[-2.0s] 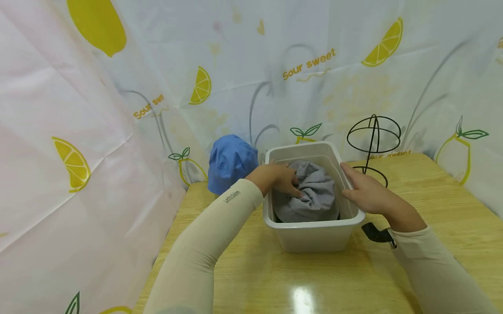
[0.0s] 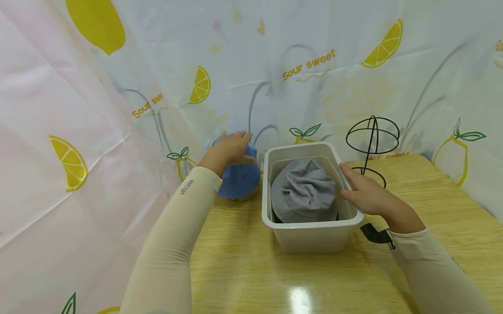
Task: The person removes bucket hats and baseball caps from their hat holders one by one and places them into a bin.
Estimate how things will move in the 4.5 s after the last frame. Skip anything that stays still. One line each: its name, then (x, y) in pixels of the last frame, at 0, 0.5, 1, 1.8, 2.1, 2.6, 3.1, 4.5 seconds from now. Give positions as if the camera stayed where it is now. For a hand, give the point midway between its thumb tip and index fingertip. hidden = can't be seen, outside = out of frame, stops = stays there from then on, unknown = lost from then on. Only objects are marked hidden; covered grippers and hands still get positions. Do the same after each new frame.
blue bucket hat: (237, 172) (237, 172) (236, 169) (239, 168) (239, 167) (236, 162) (234, 157) (228, 134)
left hand: (249, 147) (234, 145) (227, 146) (222, 141) (222, 139) (215, 131) (207, 121) (198, 97)

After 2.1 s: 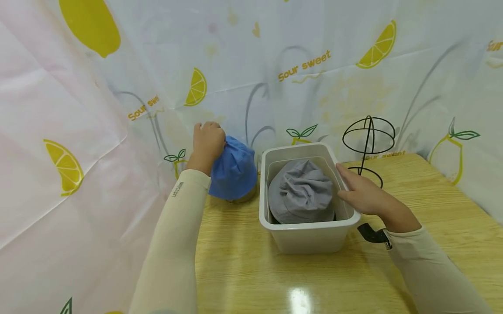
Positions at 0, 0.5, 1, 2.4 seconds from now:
blue bucket hat: (233, 168) (231, 164) (228, 159) (223, 136)
left hand: (219, 140) (211, 133) (204, 123) (194, 99)

